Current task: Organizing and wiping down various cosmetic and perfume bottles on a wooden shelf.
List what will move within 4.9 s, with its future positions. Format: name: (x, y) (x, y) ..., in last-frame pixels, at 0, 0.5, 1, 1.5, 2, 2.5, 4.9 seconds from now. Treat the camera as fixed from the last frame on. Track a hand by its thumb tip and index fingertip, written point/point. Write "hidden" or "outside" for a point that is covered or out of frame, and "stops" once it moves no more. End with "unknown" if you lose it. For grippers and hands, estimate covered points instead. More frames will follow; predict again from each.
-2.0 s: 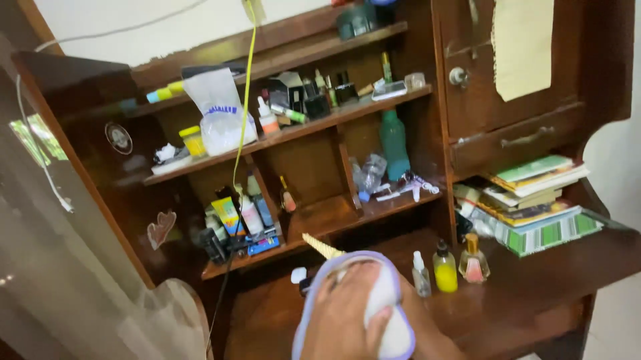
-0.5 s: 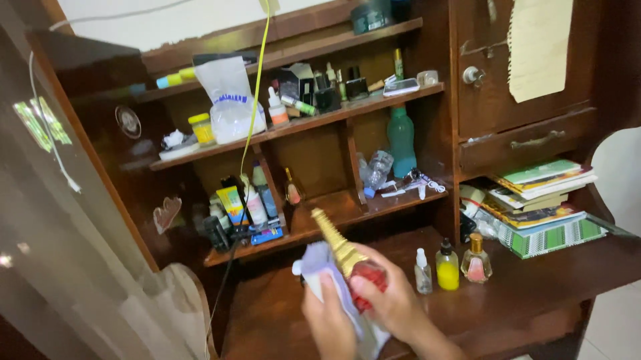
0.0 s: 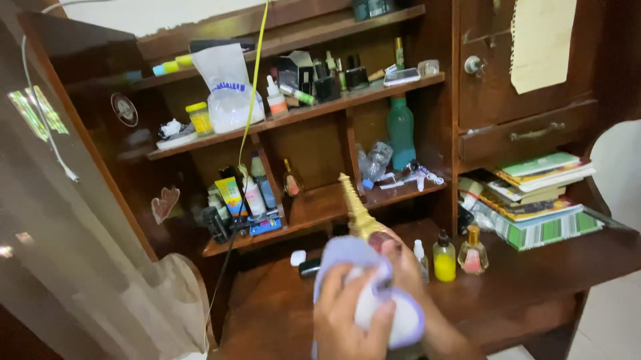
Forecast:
red Eiffel Tower perfume bottle: (371, 231) (371, 230) (351, 280) (351, 270) (358, 271) (319, 200) (309, 177)
white cloth with purple trim: (373, 295) (359, 313) (266, 303) (256, 326) (256, 326) (256, 326) (272, 305)
left hand: (383, 303)/(368, 269) (344, 295)/(351, 276) (253, 283)/(254, 278) (318, 290)/(288, 249) (359, 302)/(335, 235) (333, 216)/(306, 193) (271, 305)/(250, 288)
right hand: (388, 249)/(369, 238) (376, 243)/(372, 229) (344, 278)/(385, 254) (338, 291)/(352, 247) (386, 261)/(348, 276) (397, 259)/(377, 260) (435, 342)/(430, 321)

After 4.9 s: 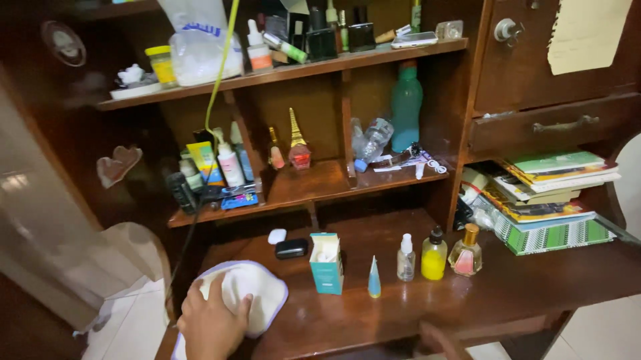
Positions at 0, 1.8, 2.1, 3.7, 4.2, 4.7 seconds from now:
white cloth with purple trim: (240, 298) outside outside hidden hidden (267, 313)
small light blue tube: (375, 277) hidden outside (320, 149) (290, 160) (283, 166)
left hand: (244, 292)/(222, 271) outside/(271, 353) outside/(226, 330) unknown

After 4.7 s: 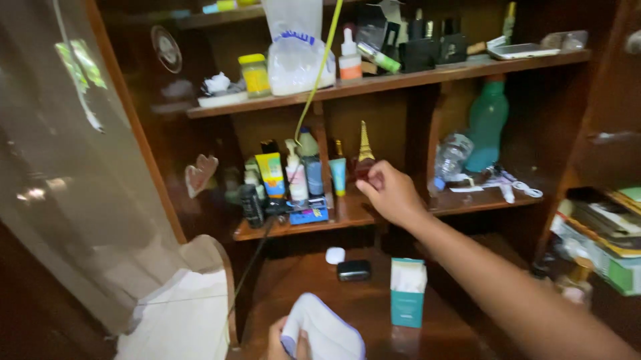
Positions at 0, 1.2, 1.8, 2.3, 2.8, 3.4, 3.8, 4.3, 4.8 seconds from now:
white cloth with purple trim: (322, 330) hidden hidden (371, 318) (370, 329) (390, 337) (440, 352) (411, 328) (399, 323)
open teal carton: (408, 295) (398, 161) (403, 148) (389, 162) (375, 165) stops
small clear spray bottle: (506, 291) (506, 291) (506, 291) (506, 291) (506, 291) (513, 292) (463, 289) (354, 186) (339, 177)
right hand: (359, 184)/(373, 177) (409, 175)/(413, 164) (393, 173)/(419, 155) (377, 186)/(406, 166) (413, 216)/(436, 191) (512, 300)/(529, 294) (468, 290)/(469, 277) (347, 181)/(359, 169) (347, 189)/(350, 172)

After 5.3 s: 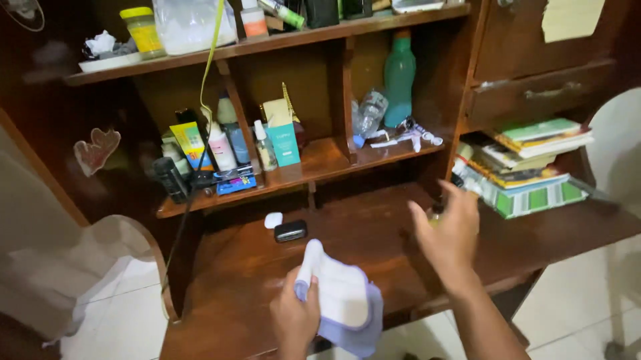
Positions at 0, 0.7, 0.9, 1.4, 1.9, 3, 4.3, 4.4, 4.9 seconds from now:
white cloth with purple trim: (340, 295) (364, 265) (362, 247) (363, 262) (331, 273) (311, 264) (309, 267) (311, 260) (335, 276)
yellow bottle with black cap: (435, 215) (379, 263) (378, 271) (371, 267) (364, 264) (335, 259) (315, 131) (314, 127) (337, 132)
pink perfume bottle with gold cap: (489, 243) (489, 243) (489, 243) (489, 243) (489, 243) (489, 243) (489, 243) (489, 243) (479, 221)
left hand: (315, 281)/(306, 269) (348, 255)/(352, 225) (374, 249)/(352, 224) (381, 280)/(366, 238) (291, 235)/(319, 221) (306, 241)/(313, 238) (285, 258)/(280, 254) (291, 254)/(285, 250) (327, 261)/(308, 245)
right hand: (406, 207)/(432, 189) (377, 293)/(373, 251) (373, 293)/(381, 253) (370, 291)/(364, 264) (363, 280)/(353, 249) (334, 274)/(333, 254) (312, 133)/(320, 131) (319, 129)/(319, 135) (442, 214)/(485, 194)

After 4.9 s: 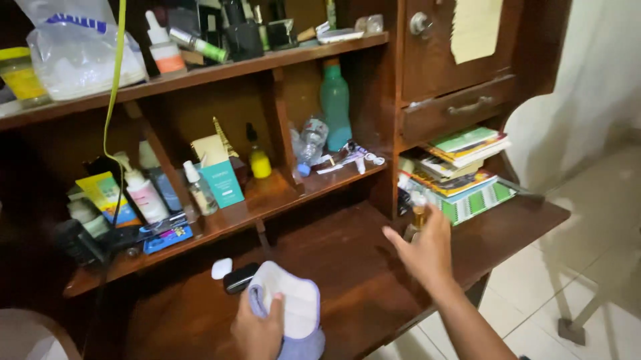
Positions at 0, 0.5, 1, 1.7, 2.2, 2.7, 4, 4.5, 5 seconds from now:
white cloth with purple trim: (290, 308) (320, 239) (305, 264) (300, 314) (302, 333) (324, 343) (301, 310) (271, 323) (313, 352)
pink perfume bottle with gold cap: (416, 226) (324, 255) (319, 259) (311, 266) (300, 276) (310, 267) (310, 299) (323, 286) (308, 288)
left hand: (279, 293)/(257, 280) (304, 243)/(302, 237) (320, 280)/(306, 264) (263, 295)/(280, 278) (279, 297)/(289, 284) (287, 295)/(300, 293) (311, 318)/(304, 294) (260, 308)/(251, 283) (288, 322)/(288, 305)
right hand: (383, 224)/(416, 199) (326, 271)/(325, 264) (310, 266)/(310, 269) (313, 272)/(298, 267) (310, 268)/(293, 267) (314, 280)/(307, 273) (327, 311)/(323, 282) (327, 301)/(330, 276) (321, 295)/(309, 277)

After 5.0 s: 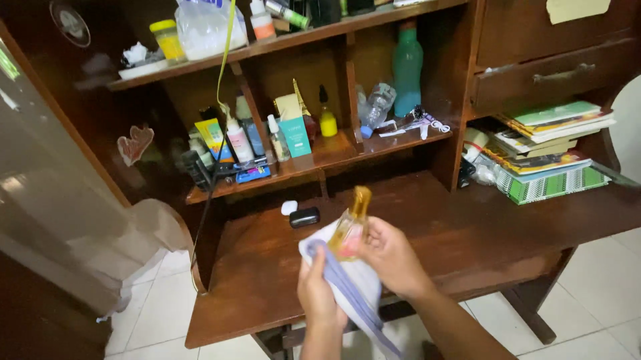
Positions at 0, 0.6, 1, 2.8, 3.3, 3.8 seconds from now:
white cloth with purple trim: (346, 280) (351, 275) (304, 279) hidden (305, 267) (302, 267)
pink perfume bottle with gold cap: (350, 231) (365, 218) (351, 177) (318, 135) stops
clear plastic bottle with blue cap: (377, 108) (377, 108) (377, 108) (369, 114) (446, 173) (348, 212)
left hand: (329, 253)/(332, 242) (309, 253)/(315, 243) (280, 255)/(273, 253) unknown
right hand: (358, 237)/(352, 223) (362, 231)/(355, 222) (350, 184)/(348, 175) (381, 115)/(371, 104) (441, 180)/(459, 162) (349, 223)/(359, 202)

